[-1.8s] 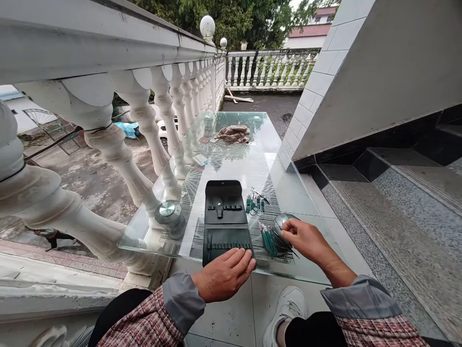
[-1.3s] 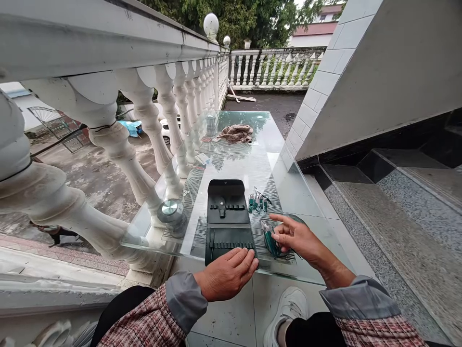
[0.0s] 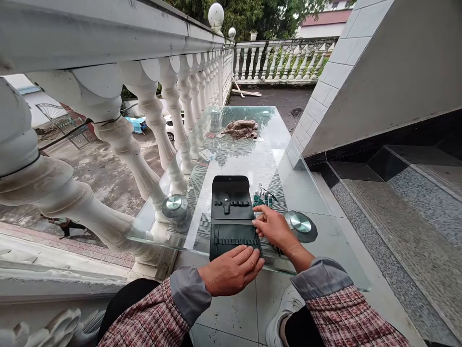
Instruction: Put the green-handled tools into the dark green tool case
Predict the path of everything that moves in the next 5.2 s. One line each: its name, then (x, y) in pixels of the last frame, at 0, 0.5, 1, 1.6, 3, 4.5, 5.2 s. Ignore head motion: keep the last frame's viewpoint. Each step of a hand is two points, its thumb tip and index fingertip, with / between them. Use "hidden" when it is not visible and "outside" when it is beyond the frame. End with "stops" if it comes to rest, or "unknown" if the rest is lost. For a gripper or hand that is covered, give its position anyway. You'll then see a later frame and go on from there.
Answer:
thin green-handled manicure tool: (256, 230) (257, 232) (255, 231) (253, 231) (251, 232) (256, 236) (260, 252)
right hand: (255, 222)/(251, 212) (255, 222)/(252, 214) (253, 224)/(251, 215) (253, 224)/(250, 217) (248, 220)/(249, 215) (258, 239)/(259, 243) (267, 255)/(266, 261)

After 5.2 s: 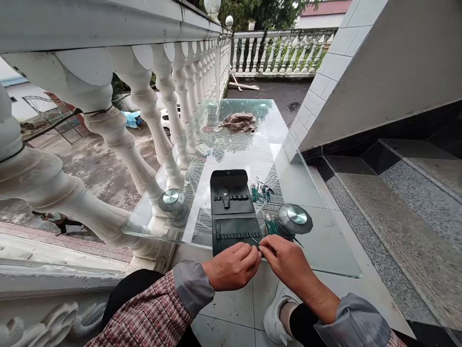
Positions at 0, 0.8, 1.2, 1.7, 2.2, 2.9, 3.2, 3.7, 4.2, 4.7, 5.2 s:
dark green tool case: (234, 215) (231, 216) (228, 218) (228, 220) (229, 218) (226, 223) (226, 224) (225, 229) (226, 228) (226, 226) (227, 224)
thin green-handled manicure tool: (256, 243) (254, 242) (252, 244) (254, 243) (259, 251) (250, 249) (251, 252) (250, 258) (248, 253) (246, 247) (248, 243)
left hand: (257, 268)/(262, 257) (258, 271)/(259, 262) (257, 268)/(257, 266) (253, 258)/(257, 261) (255, 262)/(261, 254) (258, 274)/(270, 265) (257, 278)/(272, 270) (251, 284)/(269, 278) (250, 289)/(271, 290) (249, 289)/(269, 291) (252, 291)/(254, 286)
right hand: (263, 246)/(262, 252) (262, 244)/(255, 245) (259, 245)/(252, 240) (259, 247)/(256, 238) (268, 266)/(263, 265) (262, 266)/(255, 251) (260, 265)/(257, 250) (260, 274)/(256, 270) (259, 269)/(256, 272) (260, 261)/(257, 263) (274, 232)/(270, 229)

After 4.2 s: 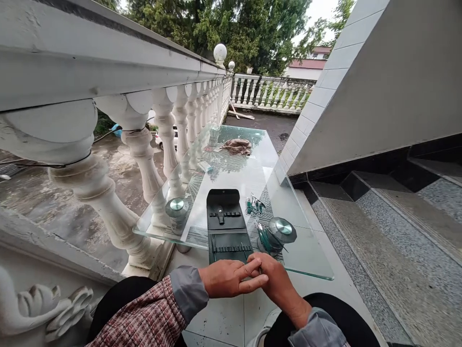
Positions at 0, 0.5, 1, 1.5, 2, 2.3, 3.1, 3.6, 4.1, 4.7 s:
thin green-handled manicure tool: hidden hidden hidden hidden hidden hidden (273, 234) (269, 229) (253, 228) (244, 238)
left hand: (246, 281)/(263, 281) (245, 281)/(262, 281) (248, 283)/(249, 279) (249, 280)/(249, 276) (248, 281)/(248, 276) (247, 279)/(251, 272) stops
right hand: (254, 265)/(251, 269) (254, 259)/(252, 261) (266, 235)/(264, 234) (247, 234)/(237, 234) (246, 239)/(238, 237) (276, 222)/(272, 218) (278, 234)/(278, 238) (272, 229)/(271, 233) (262, 230)/(259, 231) (251, 232)/(249, 235)

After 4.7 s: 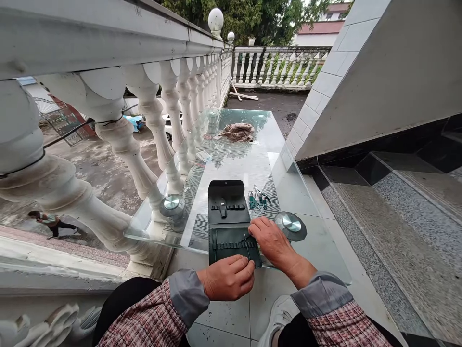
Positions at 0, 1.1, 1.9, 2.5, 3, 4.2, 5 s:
thin green-handled manicure tool: (245, 239) (254, 240) (250, 241) (254, 244) (265, 231) (256, 268) (252, 262)
left hand: (250, 284)/(253, 278) (248, 283)/(250, 278) (246, 284)/(248, 278) (261, 289)/(265, 282) (282, 290)/(278, 287) (245, 278)/(249, 272) (246, 278)/(251, 271)
right hand: (253, 232)/(250, 236) (261, 235)/(260, 240) (254, 232)/(248, 231) (252, 228)/(248, 227) (265, 221)/(256, 218) (262, 278)/(257, 269) (257, 271)/(252, 261)

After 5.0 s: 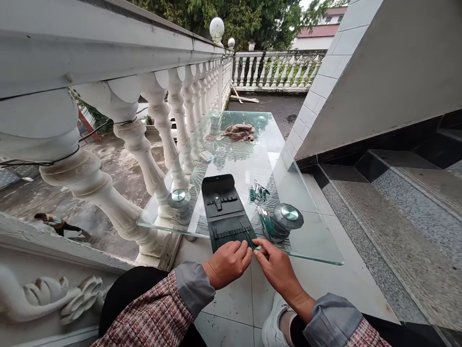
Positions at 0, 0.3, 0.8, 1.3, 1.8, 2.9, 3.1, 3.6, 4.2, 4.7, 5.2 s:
thin green-handled manicure tool: (252, 243) (251, 240) (250, 239) (252, 242) (249, 235) (248, 231) stops
thin green-handled manicure tool: hidden hidden hidden hidden hidden (278, 222) (276, 224) (256, 237) (253, 234) (252, 232) (252, 236)
right hand: (257, 251)/(252, 244) (256, 247)/(250, 238) (260, 247)/(254, 244) (261, 254)/(256, 251) (256, 247)/(254, 241) (279, 222)/(278, 223) (280, 223)/(281, 227) (264, 241)/(263, 245) (265, 240)/(262, 247) (256, 237)/(254, 239) (262, 250)/(261, 248)

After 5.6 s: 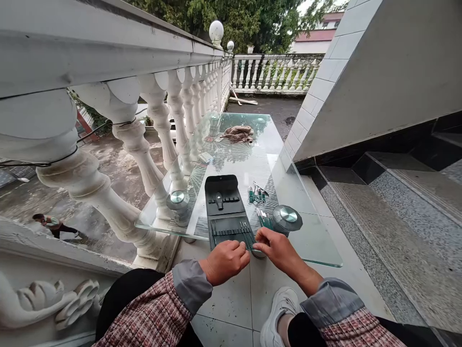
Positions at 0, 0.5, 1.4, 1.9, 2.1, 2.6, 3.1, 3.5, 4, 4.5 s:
flat green-handled manicure tool: hidden hidden hidden hidden hidden hidden (288, 241) (251, 237) (245, 237) (244, 240)
right hand: (256, 244)/(259, 244) (258, 236)/(252, 236) (283, 227)/(277, 224) (276, 230)/(270, 223) (281, 231)/(276, 223) (280, 249)/(281, 233) (297, 249)/(290, 243) (266, 249)/(257, 243) (259, 249)/(251, 243) (257, 251)/(249, 244)

